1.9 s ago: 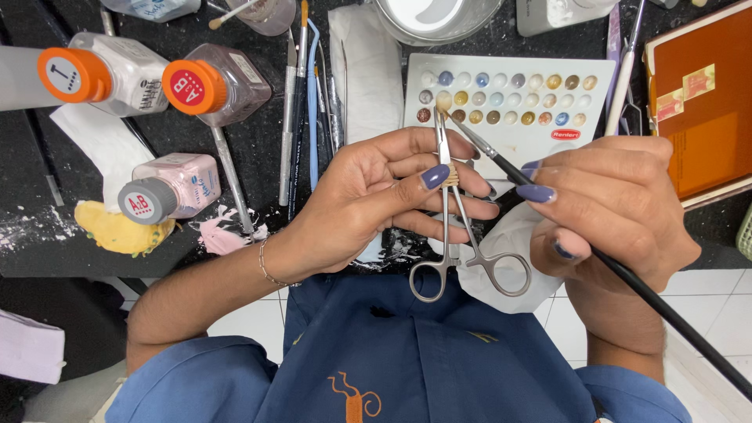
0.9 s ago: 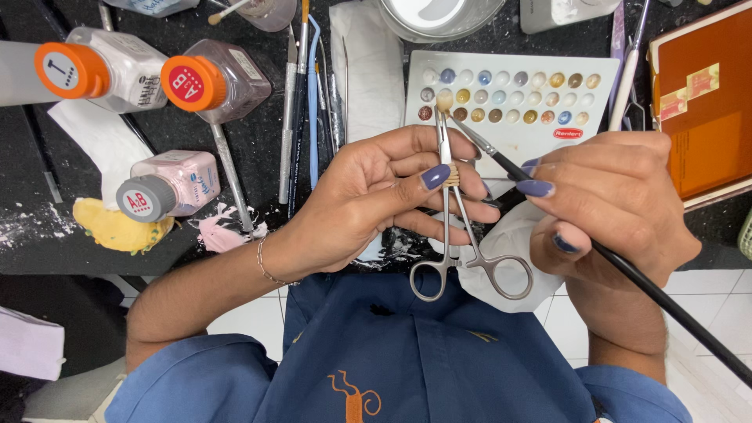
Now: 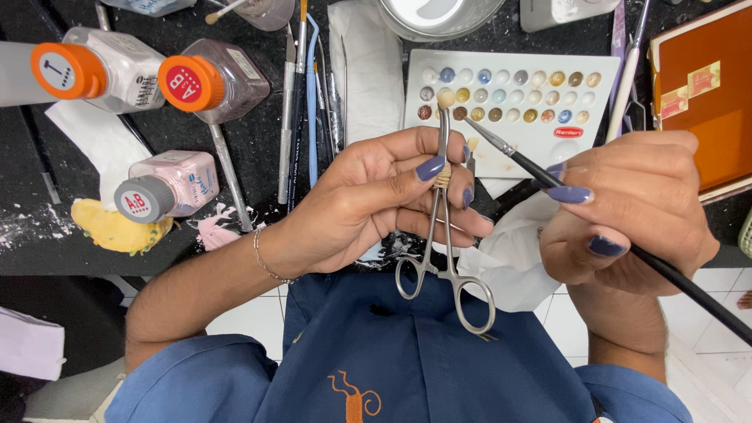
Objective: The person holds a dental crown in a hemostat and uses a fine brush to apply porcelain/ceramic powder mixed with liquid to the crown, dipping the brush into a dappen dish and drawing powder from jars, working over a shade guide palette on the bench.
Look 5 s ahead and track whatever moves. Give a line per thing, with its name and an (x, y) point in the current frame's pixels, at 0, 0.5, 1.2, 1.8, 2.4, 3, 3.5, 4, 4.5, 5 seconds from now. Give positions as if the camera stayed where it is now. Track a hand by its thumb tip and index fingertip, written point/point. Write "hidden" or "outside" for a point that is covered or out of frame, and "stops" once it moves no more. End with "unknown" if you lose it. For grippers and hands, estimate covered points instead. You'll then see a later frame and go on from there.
steel hemostat holding a dental crown: (442, 208) (442, 208) (438, 206) (434, 205) (432, 205) (433, 205) (433, 205) (435, 205) (434, 206) (428, 195)
fine black-handled brush: (613, 233) (605, 241) (617, 224) (617, 230) (605, 239) (605, 238) (605, 244) (604, 251) (601, 256) (668, 245)
right hand: (584, 227)/(585, 196) (568, 229)/(577, 202) (605, 228)/(594, 195) (589, 216)/(584, 183) (574, 211)/(594, 203) (573, 209)/(585, 196) (564, 216)/(578, 202) (565, 217)/(579, 209) (561, 213)/(569, 209) (674, 231)/(658, 219)

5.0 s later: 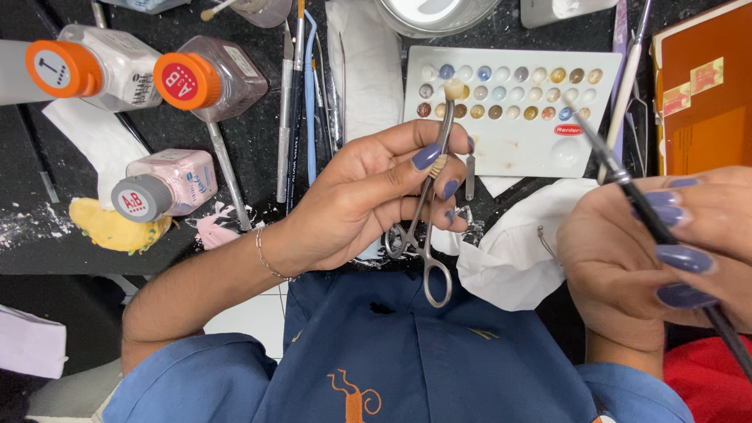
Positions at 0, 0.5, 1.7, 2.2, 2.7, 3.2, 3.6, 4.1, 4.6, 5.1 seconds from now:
steel hemostat holding a dental crown: (428, 194) (413, 198) (402, 224) (409, 225) (409, 226) (409, 225) (406, 224) (392, 185) (396, 193) (410, 188)
fine black-handled brush: (670, 243) (619, 237) (613, 261) (580, 271) (577, 272) (578, 269) (588, 284) (560, 175) (638, 234) (596, 276)
left hand: (426, 161)/(468, 144) (420, 152)/(453, 181) (410, 176)/(423, 220) (419, 178)/(434, 222) (422, 179)/(433, 223) (418, 181)/(432, 223) (419, 174)/(442, 223) (388, 173)/(456, 162) (427, 183)/(437, 165) (445, 189)/(456, 165)
right hand: (676, 230)/(659, 217) (616, 242)/(650, 231) (578, 231)/(591, 254) (558, 234)/(565, 268) (546, 244)/(556, 272) (565, 223)/(562, 247) (581, 206)/(581, 224) (432, 232)/(513, 222) (562, 213)/(622, 245) (548, 261)/(582, 254)

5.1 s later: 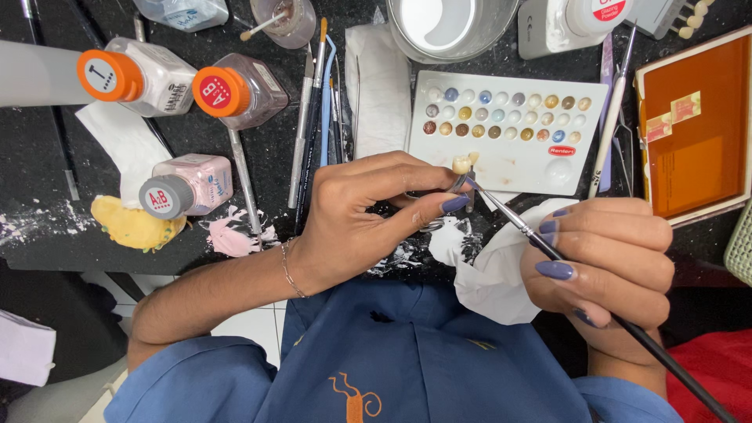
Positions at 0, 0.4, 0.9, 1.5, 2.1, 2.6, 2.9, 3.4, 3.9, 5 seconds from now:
steel hemostat holding a dental crown: (414, 200) (414, 199) (414, 199) (417, 200) (416, 203) (416, 205) (416, 205) (415, 222) (430, 223) (418, 216)
fine black-handled brush: (587, 288) (582, 287) (583, 293) (575, 288) (567, 297) (557, 296) (595, 308) (600, 313) (607, 298) (627, 295)
left hand: (447, 202)/(457, 180) (448, 204)/(459, 179) (446, 204)/(457, 180) (443, 205)/(453, 181) (445, 209)/(449, 187) (447, 210)/(451, 185) (446, 211)/(449, 188) (450, 232)/(458, 210) (443, 221)/(446, 201) (426, 202)/(435, 181)
right hand: (542, 272)/(574, 266) (548, 283)/(556, 263) (558, 309)/(565, 271) (538, 280)/(550, 267) (518, 263)/(546, 275) (502, 275)/(519, 266) (623, 272)/(594, 273) (641, 247)/(633, 274) (582, 246)/(587, 248) (571, 222)/(629, 274)

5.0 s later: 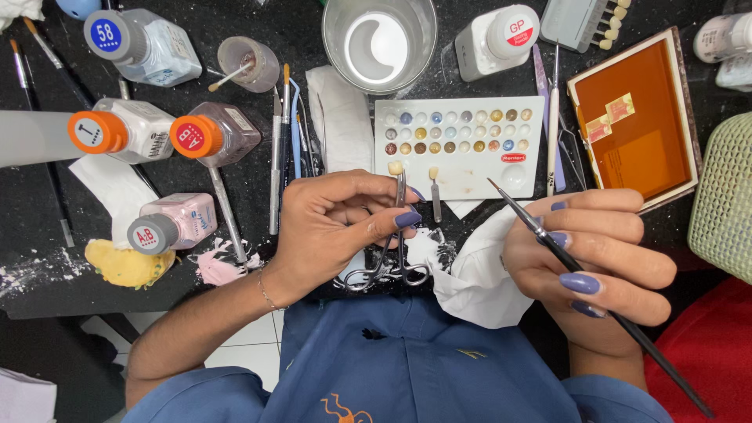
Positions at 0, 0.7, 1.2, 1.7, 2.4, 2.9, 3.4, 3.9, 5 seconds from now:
steel hemostat holding a dental crown: (396, 231) (358, 212) (346, 183) (358, 184) (354, 182) (345, 189) (358, 220) (404, 209) (416, 239)
fine black-handled brush: (593, 286) (585, 201) (572, 243) (628, 210) (604, 193) (565, 251) (661, 284) (544, 243) (573, 278)
crumpled white tissue: (488, 270) (488, 270) (488, 270) (488, 270) (488, 270) (499, 262) (540, 231) stops
left hand: (402, 217)/(409, 197) (392, 219)/(389, 199) (392, 190)/(383, 173) (403, 199)/(398, 178) (398, 190)/(390, 171) (381, 188)/(372, 173) (400, 229)/(387, 203) (407, 184)/(410, 170) (425, 232)/(432, 210)
right hand: (538, 222)/(590, 264) (526, 201)/(552, 218) (534, 222)/(564, 222) (532, 190)/(579, 221) (574, 210)/(590, 197) (499, 278)/(565, 265) (529, 251)/(625, 247) (505, 252)/(511, 209) (473, 232)/(498, 227)

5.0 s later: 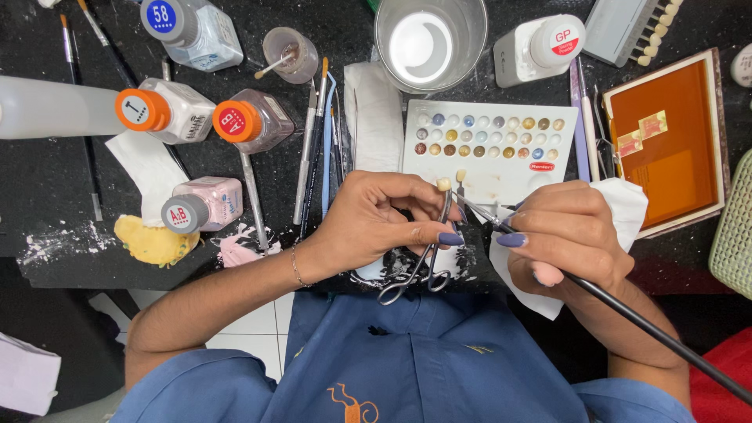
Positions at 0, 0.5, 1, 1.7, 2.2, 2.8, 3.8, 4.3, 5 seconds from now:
steel hemostat holding a dental crown: (432, 241) (433, 239) (434, 242) (435, 243) (432, 241) (404, 220) (432, 254) (437, 255) (441, 268)
fine black-handled brush: (593, 290) (589, 296) (580, 298) (583, 301) (583, 303) (544, 238) (550, 278) (552, 296) (529, 267)
single tooth shade tab on a metal stem: (461, 194) (461, 194) (461, 194) (461, 194) (461, 194) (461, 194) (492, 239) (494, 241) (482, 208)
left hand: (443, 234)/(450, 213) (446, 235)/(453, 214) (446, 238)/(453, 217) (446, 240)/(455, 216) (444, 237)/(458, 217) (410, 194)/(423, 180) (438, 255)/(449, 230) (443, 257)/(441, 239) (447, 244)/(446, 241)
right hand: (493, 237)/(520, 234) (510, 264)/(525, 247) (497, 255)/(516, 243) (504, 252)/(524, 249) (521, 283)/(548, 270) (491, 226)/(518, 228) (497, 254)/(543, 265) (506, 251)/(542, 279) (493, 223)/(520, 240)

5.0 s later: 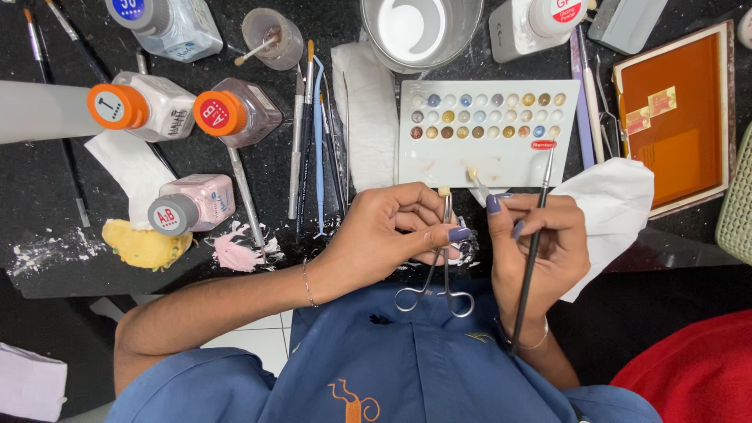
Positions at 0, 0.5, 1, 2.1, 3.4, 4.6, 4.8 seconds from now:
steel hemostat holding a dental crown: (443, 255) (439, 250) (440, 253) (446, 251) (443, 255) (451, 244) (450, 240)
fine black-handled brush: (532, 249) (522, 246) (532, 245) (561, 254) (523, 215) (653, 217) (614, 224)
single tooth shade tab on a metal stem: (482, 192) (471, 191) (466, 205) (485, 232) (475, 169) stops
left hand: (448, 231)/(447, 227) (446, 230)/(445, 227) (449, 239)/(444, 236) (453, 248)/(453, 242) (449, 247)/(451, 236) (454, 248)/(475, 221) (456, 249)/(471, 220)
right hand: (494, 206)/(522, 222) (489, 202)/(513, 221) (492, 209)/(522, 227) (500, 232)/(550, 233) (485, 179)/(514, 204) (600, 187)/(600, 144) (580, 219)/(588, 192)

